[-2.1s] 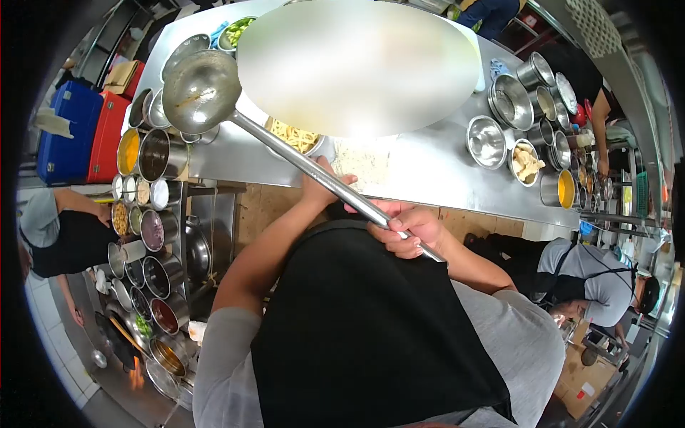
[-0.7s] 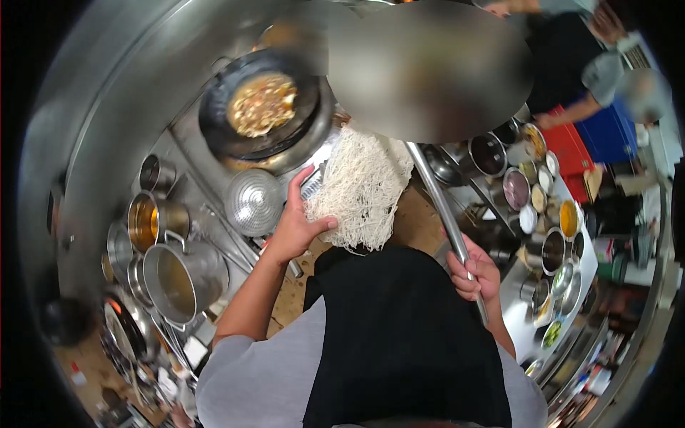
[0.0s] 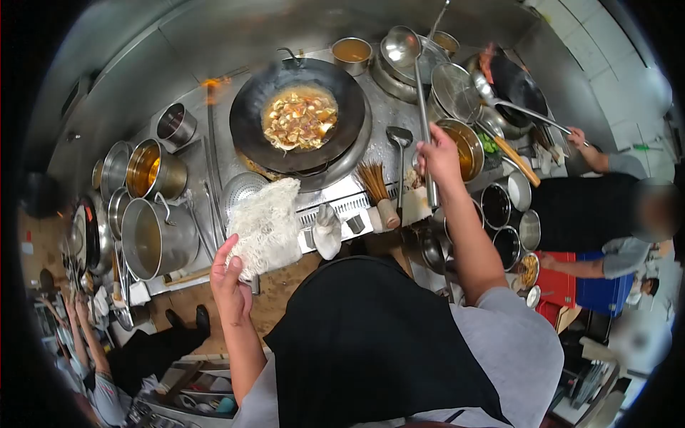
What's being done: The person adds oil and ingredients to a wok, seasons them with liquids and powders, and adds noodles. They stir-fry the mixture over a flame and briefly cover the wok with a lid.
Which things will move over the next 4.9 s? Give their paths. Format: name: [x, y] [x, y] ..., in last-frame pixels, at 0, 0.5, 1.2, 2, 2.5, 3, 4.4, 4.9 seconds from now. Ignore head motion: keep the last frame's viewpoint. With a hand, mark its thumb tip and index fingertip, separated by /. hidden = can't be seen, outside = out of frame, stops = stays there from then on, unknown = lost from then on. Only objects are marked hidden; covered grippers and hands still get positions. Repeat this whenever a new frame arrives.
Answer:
long steel ladle: [421, 96] [417, 53] [277, 29] [201, 140] [206, 146] [219, 152] [322, 152] [318, 167]
block of white rice vermicelli: [264, 227] [246, 211] [216, 199] [215, 182] [211, 175] [195, 180] [280, 149] [278, 154]
left hand: [238, 259]/[235, 235] [240, 224]/[228, 213] [202, 187]/[191, 198] [199, 170]/[188, 173] [192, 167]/[189, 168] [170, 173]/[167, 172] [321, 181]/[312, 171] [318, 174]/[310, 180]
right hand: [417, 144]/[423, 124] [427, 44]/[432, 44] [307, 17]/[304, 21] [251, 122]/[252, 123] [268, 159]/[247, 150] [298, 208]/[271, 167] [368, 216]/[362, 188] [362, 226]/[357, 196]

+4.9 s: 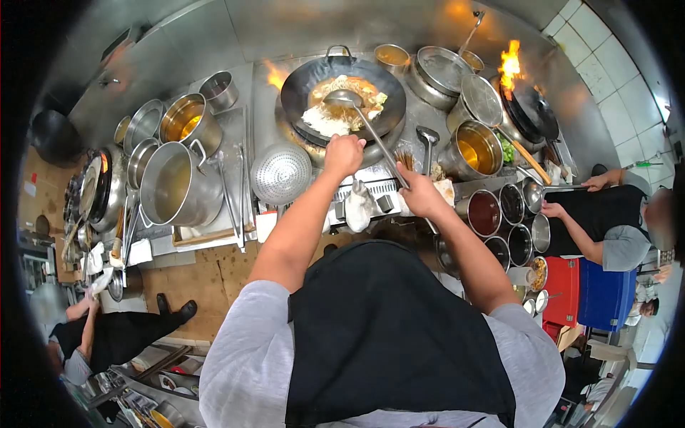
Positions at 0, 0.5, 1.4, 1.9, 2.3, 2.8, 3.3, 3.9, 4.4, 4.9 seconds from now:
long steel ladle: [370, 129] [386, 124] [385, 119] [384, 120] [394, 128] [379, 122] [380, 120] [378, 130] [377, 118] [391, 95]
block of white rice vermicelli: [330, 119] [338, 119] [347, 118] [348, 119] [342, 116] [340, 117] [344, 115] stops
left hand: [364, 142]/[355, 148] [364, 141]/[357, 146] [363, 159]/[363, 137] [360, 166]/[362, 139] [372, 147]/[365, 139] [371, 144]/[368, 142] [367, 158]/[362, 136] [374, 155]/[368, 132] [364, 159]/[361, 139] [359, 177]/[348, 150]
right hand: [404, 187]/[401, 161] [419, 182]/[415, 160] [417, 168]/[410, 147] [421, 175]/[415, 155] [430, 182]/[424, 163] [417, 175]/[412, 155] [415, 179]/[411, 157] [410, 192]/[405, 173] [413, 165]/[410, 152] [419, 133]/[411, 122]

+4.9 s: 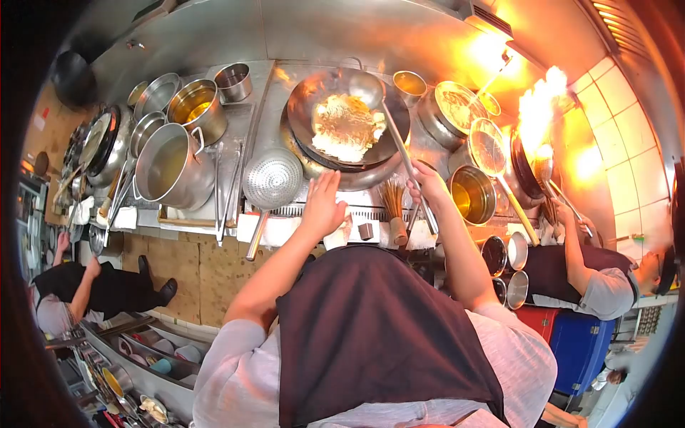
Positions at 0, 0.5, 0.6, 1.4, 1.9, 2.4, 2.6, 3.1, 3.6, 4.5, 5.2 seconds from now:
long steel ladle: [393, 127] [392, 132] [393, 134] [367, 137] [382, 139] [383, 161] [388, 162] [389, 161] [389, 161] [374, 157] [377, 167]
left hand: [342, 203]/[336, 174] [321, 226]/[315, 208] [319, 230]/[314, 213] [327, 234]/[325, 221] [333, 218]/[333, 205] [337, 217]/[337, 204] [334, 215]/[334, 202] [349, 204]/[349, 192] [358, 200]/[357, 165] [347, 183]/[347, 161] [324, 147]/[325, 141]
right hand: [412, 171]/[407, 158] [406, 180]/[404, 164] [410, 189]/[410, 171] [389, 186]/[388, 168] [402, 197]/[404, 178] [402, 218]/[402, 199] [409, 217]/[409, 198] [411, 219]/[409, 200] [406, 223]/[406, 201] [401, 210]/[399, 191] [410, 226]/[402, 208]

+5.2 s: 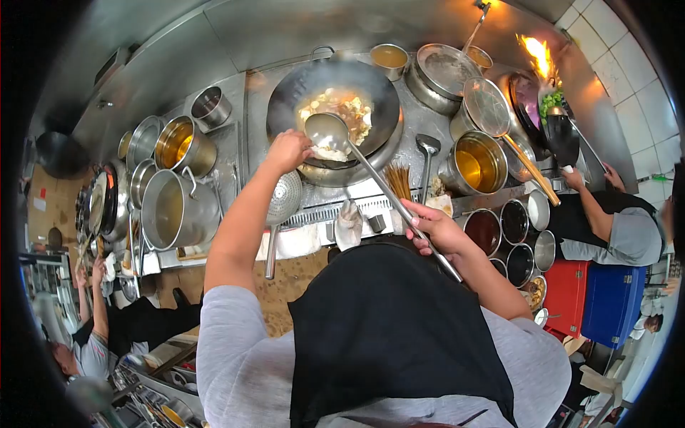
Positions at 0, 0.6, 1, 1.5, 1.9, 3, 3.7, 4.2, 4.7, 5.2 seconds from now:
long steel ladle: [366, 166] [376, 126] [361, 132] [373, 149] [360, 148] [371, 130] [368, 153] [274, 364] outside outside
block of white rice vermicelli: [327, 149] [337, 113] [331, 130] [331, 130] [331, 130] [331, 130] [331, 130] hidden hidden hidden
small steel bowl: hidden hidden hidden hidden hidden hidden hidden outside outside [331, 426]
portion of thick yellow noodles: hidden hidden hidden hidden hidden hidden hidden outside outside [332, 425]
left hand: [311, 153]/[310, 146] [315, 96]/[314, 90] [355, 171]/[350, 157] [351, 191]/[346, 165] [351, 191]/[346, 165] [354, 194]/[346, 165] [334, 251]/[331, 255] [289, 374]/[290, 373] [365, 420]/[364, 415] [349, 423]/[348, 422]
right hand: [413, 222]/[402, 202] [411, 196]/[407, 171] [405, 191]/[396, 170] [417, 209]/[410, 188] [406, 206]/[398, 186] [405, 188]/[399, 170] [417, 200]/[406, 181] [356, 366]/[331, 352] outside/[324, 422] [333, 416]/[315, 406]

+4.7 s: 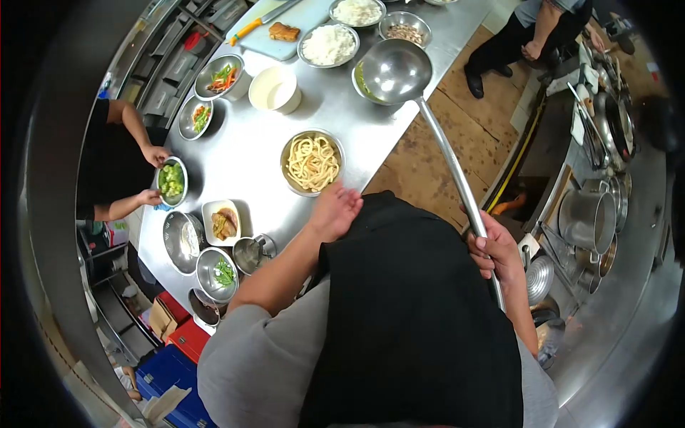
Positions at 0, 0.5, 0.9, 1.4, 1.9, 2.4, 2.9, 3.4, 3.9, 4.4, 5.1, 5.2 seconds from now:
long steel ladle: [440, 141] [467, 154] [538, 281] [510, 378] [506, 379] [510, 372] [514, 364] [519, 365] [510, 356] [507, 366] [516, 363] [504, 370]
small steel bowl: [312, 163] [379, 139] [532, 215] [551, 360] [566, 357] [566, 313] [385, 123] hidden hidden hidden hidden hidden
portion of thick yellow noodles: [312, 163] [376, 138] [528, 210] [549, 352] [536, 355] stops
white cloth: [490, 315] [490, 315] [490, 315] [490, 315] [490, 315] [490, 315] [490, 315] [490, 315] [491, 316] [498, 323] [513, 330] [513, 329]
left hand: [345, 182]/[351, 184] [363, 163]/[362, 159] [516, 204]/[514, 202] [554, 345]/[554, 342] [560, 347]/[561, 342] [565, 299]/[566, 297] [390, 159]/[389, 147] [482, 170]/[477, 166] [493, 314]/[511, 311] [506, 335]/[505, 334] [521, 338]/[519, 338] [520, 338]/[519, 337]
right hand: [478, 241]/[466, 206] [498, 261]/[492, 226] [514, 344]/[522, 323] [501, 395]/[506, 390] [489, 390]/[495, 393] [483, 384]/[493, 390] [491, 384]/[494, 382] [492, 382]/[504, 385] [487, 371]/[497, 374] [483, 388]/[493, 388] [498, 371]/[505, 377] [496, 371]/[501, 379]

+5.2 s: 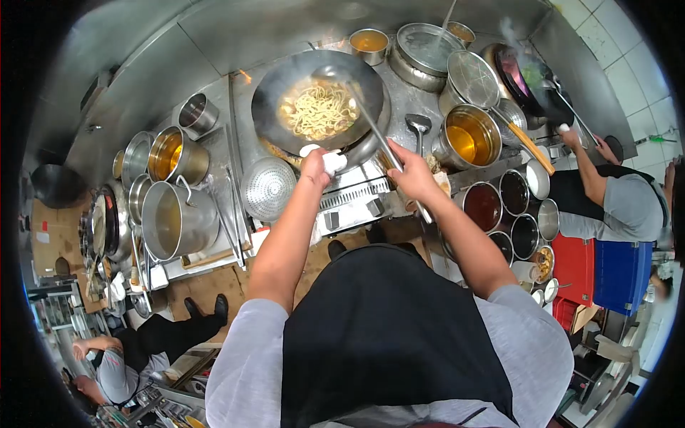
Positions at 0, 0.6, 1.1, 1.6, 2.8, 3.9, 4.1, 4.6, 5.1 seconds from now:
long steel ladle: [369, 120] [424, 147] stops
right hand: [389, 175]/[388, 145] [403, 221]/[401, 223] [410, 214]/[408, 214] [416, 220]/[412, 219] [415, 219]/[409, 218] stops

